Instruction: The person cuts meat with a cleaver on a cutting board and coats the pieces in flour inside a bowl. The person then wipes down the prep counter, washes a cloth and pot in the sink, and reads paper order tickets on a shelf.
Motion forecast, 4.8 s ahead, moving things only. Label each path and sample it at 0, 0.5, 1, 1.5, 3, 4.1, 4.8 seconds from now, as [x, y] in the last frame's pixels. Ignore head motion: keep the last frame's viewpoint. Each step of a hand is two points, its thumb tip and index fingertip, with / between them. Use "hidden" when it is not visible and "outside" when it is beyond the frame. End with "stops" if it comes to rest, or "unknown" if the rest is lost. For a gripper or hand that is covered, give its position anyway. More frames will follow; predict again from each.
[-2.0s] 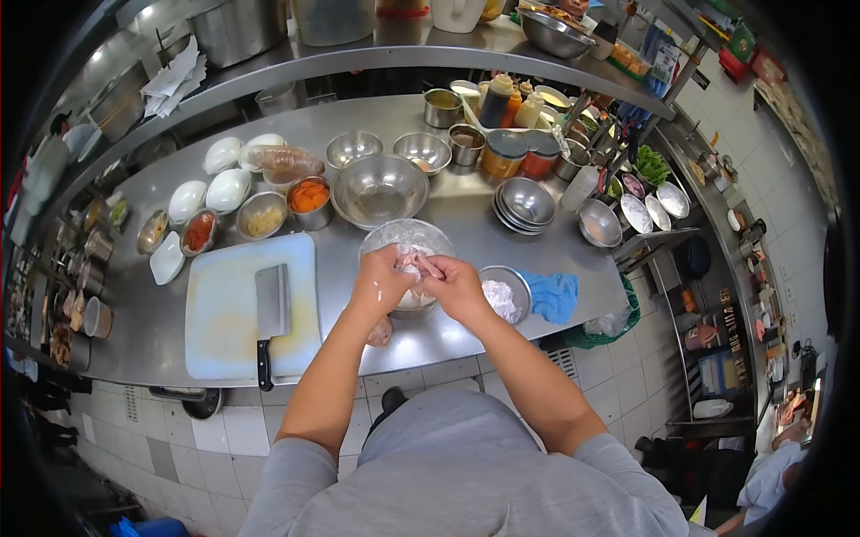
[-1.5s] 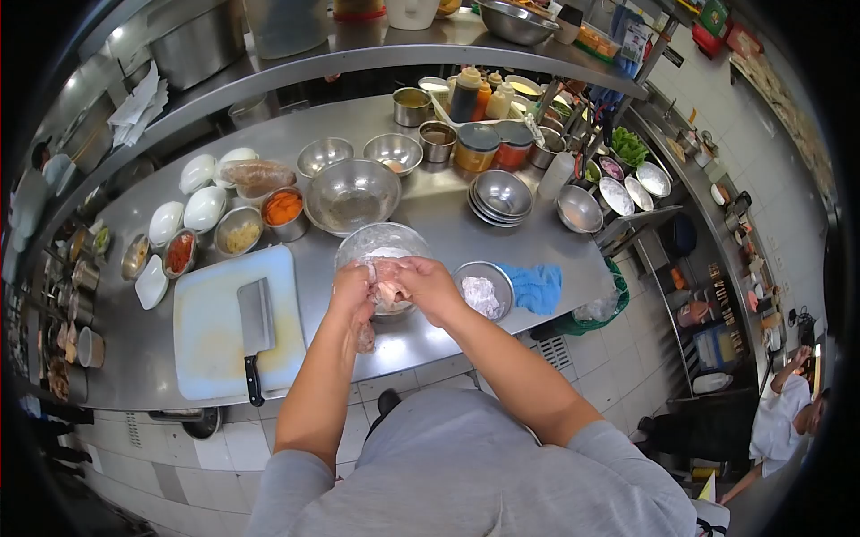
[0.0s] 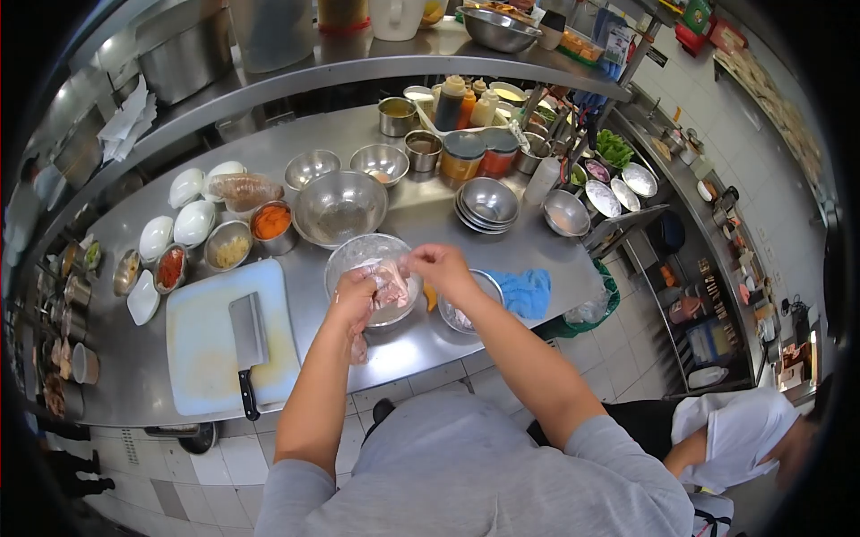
raw chicken piece: [388, 283] [380, 277] [379, 278] [382, 286] [357, 295] hidden hidden
left hand: [384, 278]/[394, 266] [375, 274]/[376, 261] [380, 283]/[382, 262] [384, 290]/[388, 276] [356, 285]/[350, 285] [386, 262]/[377, 255] [374, 325]/[368, 319]
right hand: [400, 255]/[404, 258] [393, 269]/[393, 265] [392, 270]/[390, 262] [400, 274]/[395, 265] [397, 315]/[397, 289] [573, 422]/[577, 426] [554, 351]/[557, 345]

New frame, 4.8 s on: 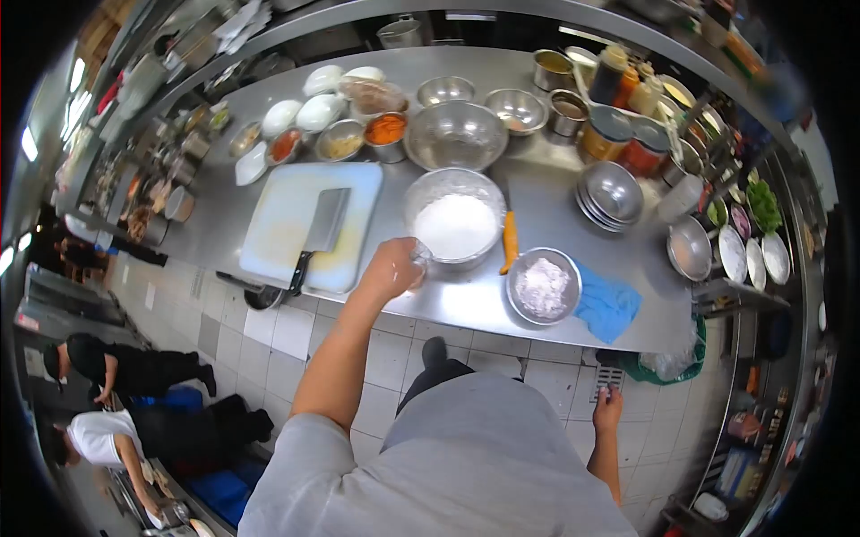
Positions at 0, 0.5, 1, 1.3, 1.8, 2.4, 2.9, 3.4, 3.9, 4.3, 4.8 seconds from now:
raw chicken piece: [414, 279] [410, 278] [375, 259] [428, 225] [446, 205] [436, 197] [435, 224] [449, 204] [445, 204] [448, 219] [438, 215]
clear plastic wrap: hidden hidden [377, 258] [427, 217] [737, 303] hidden hidden hidden hidden hidden hidden
left hand: [425, 260]/[423, 252] [412, 278]/[408, 263] [382, 275]/[384, 242] [415, 212]/[430, 188] [433, 191]/[444, 179] [416, 181]/[425, 157] [418, 175]/[450, 188] [445, 201]/[451, 195] [424, 208]/[423, 205] [420, 172]/[415, 175] [432, 209]/[442, 199]
right hand: [602, 385]/[609, 380] [445, 319]/[447, 316] [390, 269]/[385, 255] [458, 215]/[455, 206] [742, 320]/[745, 316] [559, 255]/[568, 234] [455, 205]/[454, 192] [466, 181]/[456, 188] [449, 203]/[445, 205] [457, 199]/[449, 206] [464, 197]/[470, 194]

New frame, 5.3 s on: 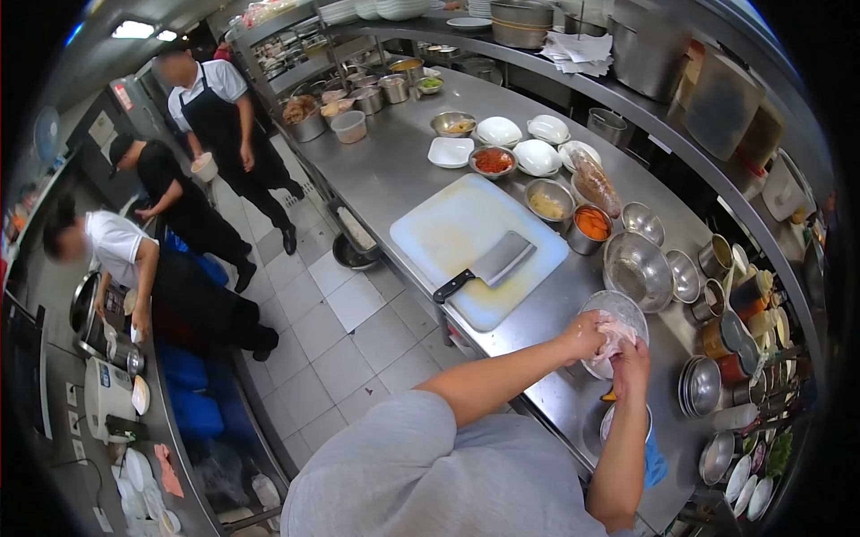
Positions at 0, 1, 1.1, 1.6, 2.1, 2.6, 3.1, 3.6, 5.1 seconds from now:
raw chicken piece: [614, 337] [609, 332] [612, 333] [615, 343] [614, 346] [625, 336] [627, 335] [621, 345] [593, 349]
left hand: [607, 337]/[615, 321] [616, 317]/[622, 310] [617, 319]/[623, 314] [615, 337]/[625, 322] [615, 339]/[621, 321] [618, 333]/[632, 314] [621, 326]/[622, 298] [616, 330]/[620, 307] [606, 340]/[610, 338]
right hand: [622, 338]/[623, 329] [637, 339]/[649, 332] [624, 342]/[630, 338] [633, 348]/[633, 345] [632, 352]/[633, 347] [628, 345]/[631, 341] [630, 336]/[629, 327] [625, 344]/[626, 345] [582, 527]/[593, 528]

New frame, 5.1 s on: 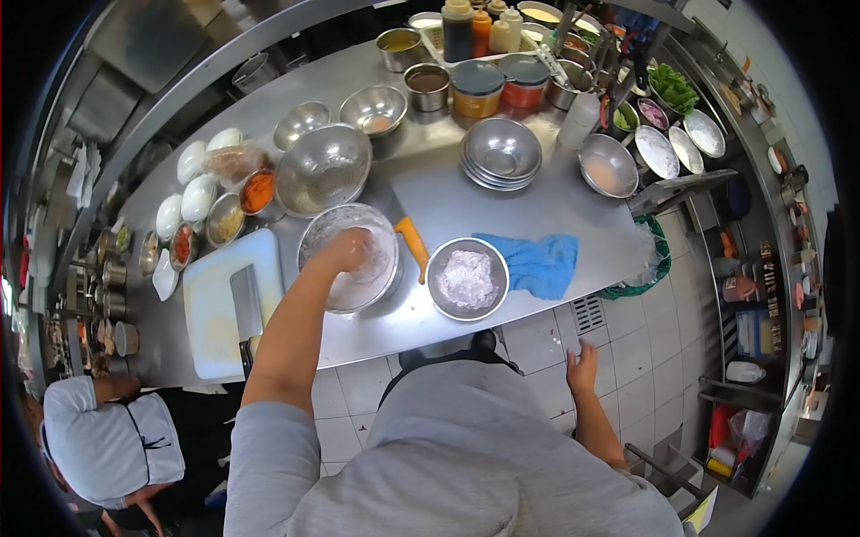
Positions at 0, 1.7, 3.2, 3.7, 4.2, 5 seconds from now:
steel pot of flour: [348, 256] [348, 256] [348, 256] [342, 277] hidden hidden
small steel bowl with floured meat: [468, 279] [468, 279] [396, 357] [288, 504] [290, 518] [279, 479]
blue cloth: [542, 264] [542, 264] [542, 264] [542, 264] [542, 264] [513, 258]

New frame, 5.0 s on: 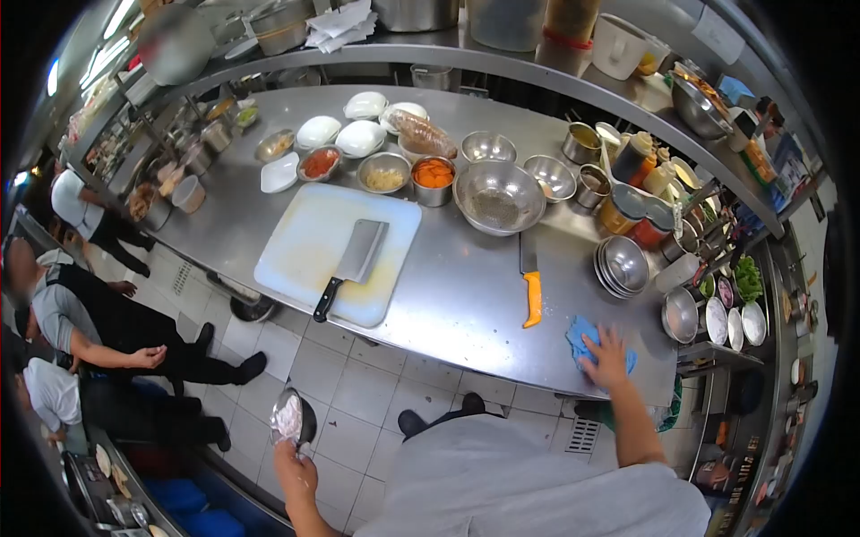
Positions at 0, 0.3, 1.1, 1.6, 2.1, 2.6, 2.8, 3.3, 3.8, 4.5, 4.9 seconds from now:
small steel bowl with floured meat: [290, 418] [314, 406] [209, 395] [161, 308] hidden hidden hidden hidden hidden hidden hidden
blue cloth: [595, 345] [579, 297] [479, 320] [493, 259] [436, 343] [528, 292] [534, 276] [457, 341] [648, 471] outside outside
left hand: [302, 456]/[292, 438] [317, 442]/[312, 424] [230, 418]/[230, 416] [226, 426]/[216, 409] [268, 444]/[266, 437] [291, 468]/[293, 458] [305, 467]/[302, 459] [347, 451]/[349, 441] [428, 391]/[431, 381] [641, 424]/[635, 416] [724, 423]/[721, 416]
right hand: [585, 350]/[589, 330] [572, 302]/[578, 287] [445, 325]/[450, 313] [469, 247]/[473, 236] [411, 352]/[411, 339] [532, 289]/[544, 283] [549, 277]/[555, 271] [490, 370]/[494, 352] [655, 482]/[657, 481] outside [675, 534]/outside

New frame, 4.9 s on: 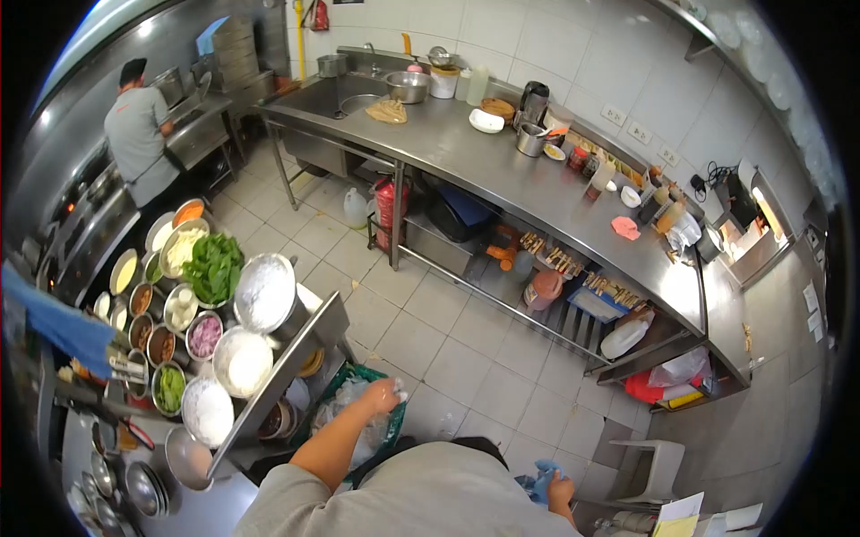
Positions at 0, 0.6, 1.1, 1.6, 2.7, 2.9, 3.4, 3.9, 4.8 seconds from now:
blue cloth: [542, 483] [557, 193] [432, 138] [344, 113] [359, 115] [367, 124] [341, 102] [357, 115] [347, 129]
left hand: [403, 395]/[396, 384] [391, 230]/[382, 230] [309, 195]/[299, 194] [267, 150]/[261, 148] [258, 85]/[260, 82] [271, 76]/[274, 74] [346, 95]/[352, 101] [356, 112]/[360, 121] [353, 110]/[354, 114]
right hand: [557, 467]/[559, 476] [559, 196]/[572, 188] [422, 146]/[439, 133] [341, 118]/[346, 112] [357, 111]/[358, 118] [367, 118]/[369, 126] [341, 91]/[343, 99] [358, 102]/[355, 109] [365, 124]/[365, 132]

